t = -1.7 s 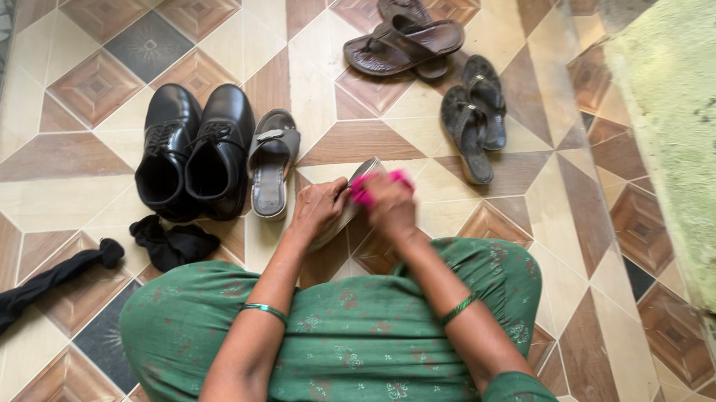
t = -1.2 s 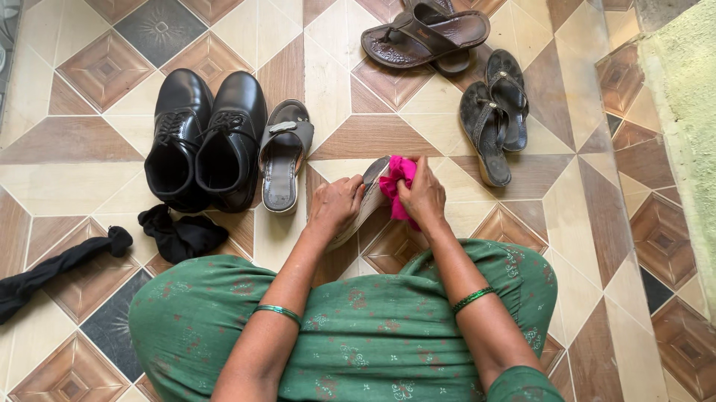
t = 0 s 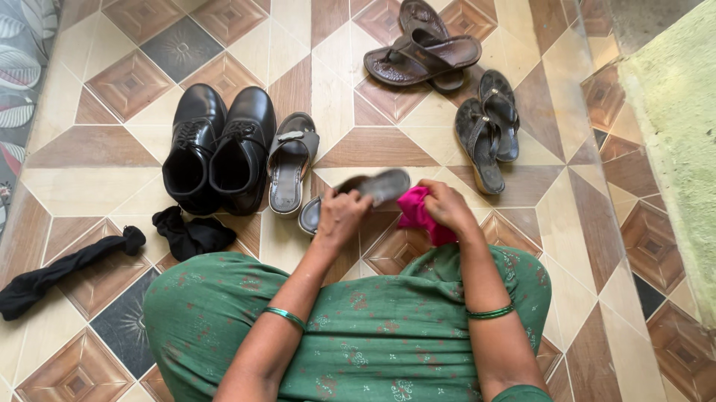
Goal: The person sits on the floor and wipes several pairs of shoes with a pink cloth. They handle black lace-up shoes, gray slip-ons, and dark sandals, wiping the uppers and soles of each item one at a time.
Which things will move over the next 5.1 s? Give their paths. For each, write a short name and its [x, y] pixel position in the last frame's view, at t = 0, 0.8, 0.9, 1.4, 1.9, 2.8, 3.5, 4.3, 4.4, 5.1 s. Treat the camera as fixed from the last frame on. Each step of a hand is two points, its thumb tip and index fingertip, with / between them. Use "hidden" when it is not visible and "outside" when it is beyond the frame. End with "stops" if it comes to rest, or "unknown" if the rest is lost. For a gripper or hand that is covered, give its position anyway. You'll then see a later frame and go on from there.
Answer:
gray wedge slip-on sandal: [358, 194] [361, 205] [361, 207] [374, 207] [370, 198] [380, 202] [357, 187] [364, 189] stops
pink cloth: [421, 212] [396, 194] [402, 198] [408, 196] [390, 220] [413, 221] [410, 231] [426, 214] [427, 209] [413, 233]
left hand: [368, 206]/[369, 201] [369, 230]/[361, 181] [368, 234]/[361, 183] [372, 236]/[368, 177] [369, 208]/[354, 180] [372, 235]/[370, 217] [376, 215]/[369, 194] [371, 214]/[372, 201] [371, 217]/[374, 201] [372, 209]/[369, 201]
right hand: [429, 198]/[418, 189] [378, 207]/[382, 190] [379, 209]/[378, 192] [394, 201]/[391, 185] [387, 220]/[388, 200] [411, 214]/[411, 196] [409, 225]/[401, 210] [416, 209]/[420, 197] [419, 202]/[422, 189] [400, 224]/[400, 208]

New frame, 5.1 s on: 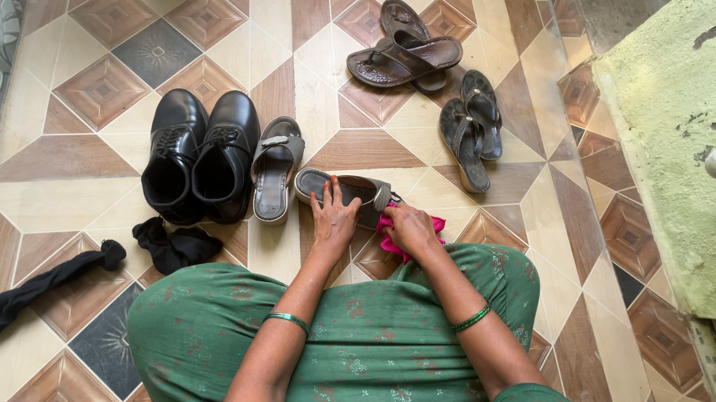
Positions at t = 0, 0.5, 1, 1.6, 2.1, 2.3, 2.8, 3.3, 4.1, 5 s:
gray wedge slip-on sandal: [348, 194] [352, 193] [351, 188] [342, 192] [348, 204] [352, 206] [355, 219] stops
pink cloth: [401, 236] [396, 229] [386, 222] [396, 220] [397, 211] [402, 213] [388, 204] [383, 203] [392, 212] [382, 217]
left hand: [358, 214]/[354, 205] [348, 208]/[352, 204] [346, 213]/[355, 203] [371, 204]/[360, 179] [372, 218]/[374, 205] [367, 224]/[377, 210] [373, 201]/[363, 182] [343, 191]/[342, 176] [362, 207]/[376, 190] [361, 203]/[360, 178]
right hand: [387, 227]/[386, 211] [394, 217]/[399, 203] [379, 213]/[380, 196] [392, 214]/[392, 197] [384, 192]/[383, 182] [387, 194]/[384, 188] [388, 203]/[387, 179] [435, 217]/[429, 199] [396, 206]/[382, 197] [374, 204]/[381, 200]

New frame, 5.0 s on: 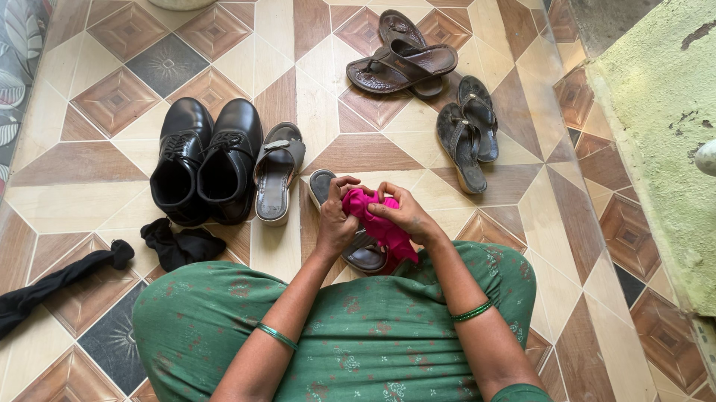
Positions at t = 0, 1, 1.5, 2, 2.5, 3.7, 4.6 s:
gray wedge slip-on sandal: [354, 227] [348, 222] [347, 222] [356, 221] [369, 221] [370, 218] [371, 214]
pink cloth: [378, 219] [398, 226] [382, 216] [382, 186] [406, 225] [411, 220] [405, 213]
left hand: [357, 206]/[356, 181] [362, 215]/[348, 205] [362, 238]/[360, 207] [348, 219]/[334, 194] [382, 262]/[349, 200] [371, 260]/[352, 200] [364, 250]/[346, 202]
right hand: [370, 207]/[377, 203] [393, 220]/[393, 207] [377, 214]/[374, 203] [385, 190]/[381, 176] [376, 235]/[363, 229] [381, 224]/[369, 206] [385, 210]/[383, 194]

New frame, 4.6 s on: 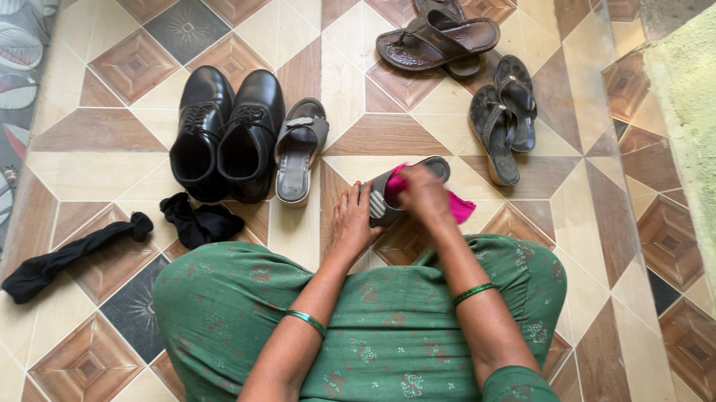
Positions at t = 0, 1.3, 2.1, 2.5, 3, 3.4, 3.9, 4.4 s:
gray wedge slip-on sandal: [392, 195] [392, 195] [397, 196] [397, 197] [399, 194] [400, 194] [399, 195] [399, 182]
pink cloth: [427, 197] [428, 192] [425, 175] [421, 185] [430, 169] [445, 207] [452, 206] [447, 177]
left hand: [382, 232]/[367, 181] [385, 230]/[368, 180] [389, 233]/[359, 175] [389, 235]/[366, 183] [388, 231]/[366, 184] [385, 235]/[369, 183] [388, 234]/[371, 181] [391, 212]/[363, 182]
right hand: [406, 192]/[405, 174] [411, 193]/[411, 172] [421, 172]/[422, 159] [408, 182]/[407, 166] [426, 179]/[435, 151] [402, 209]/[397, 195] [409, 201]/[401, 186] [446, 165]/[454, 158]

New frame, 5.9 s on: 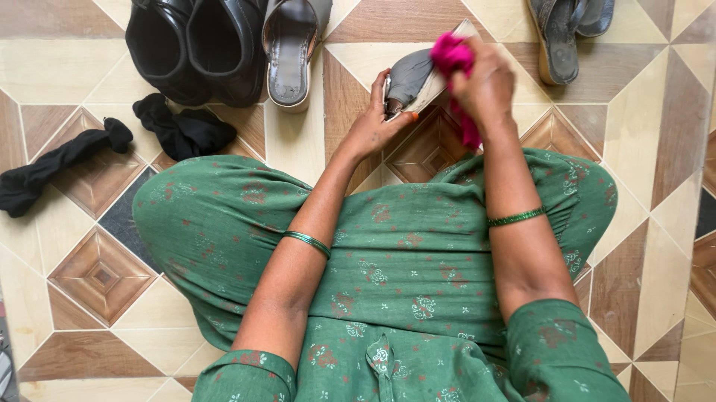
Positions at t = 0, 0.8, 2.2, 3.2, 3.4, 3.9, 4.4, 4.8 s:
gray wedge slip-on sandal: [425, 76] [425, 87] [416, 98] [405, 88] [410, 90] [406, 86] [408, 89] [412, 91]
pink cloth: [454, 74] [446, 100] [441, 100] [426, 84] [435, 88] [417, 102] [400, 84] [406, 79]
left hand: [413, 115]/[383, 66] [420, 125]/[384, 76] [443, 221]/[454, 180] [399, 125]/[371, 85] [401, 127]/[376, 83] [393, 127]/[370, 83] [393, 129]/[371, 83] [397, 133]/[379, 83]
right hand: [463, 72]/[460, 46] [450, 94]/[438, 54] [439, 91]/[435, 59] [425, 89]/[431, 68] [434, 88]/[439, 67] [419, 107]/[421, 84] [404, 85]/[412, 77] [413, 90]/[408, 66]

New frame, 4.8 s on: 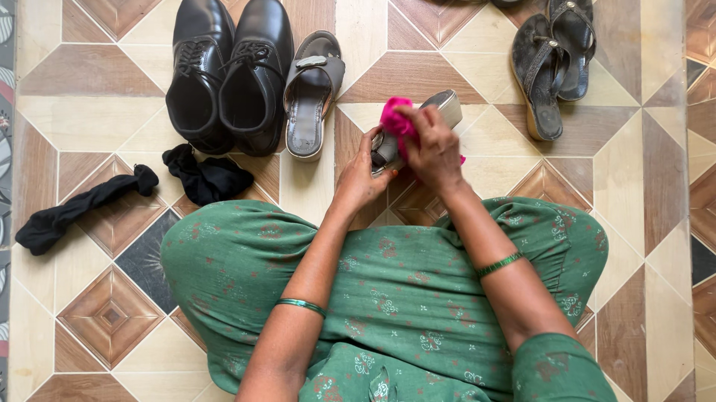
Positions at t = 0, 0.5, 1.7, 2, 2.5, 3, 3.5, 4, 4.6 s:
pink cloth: [401, 123] [401, 119] [397, 131] [420, 122] [409, 132] [403, 130] [401, 141] [429, 137] [406, 156]
right hand: [407, 132]/[402, 112] [403, 122]/[402, 112] [388, 146]/[389, 130] [415, 122]/[417, 106] [403, 129]/[405, 111] [399, 136]/[397, 117] [405, 141]/[403, 121] [423, 118]/[428, 102] [405, 150]/[397, 131]

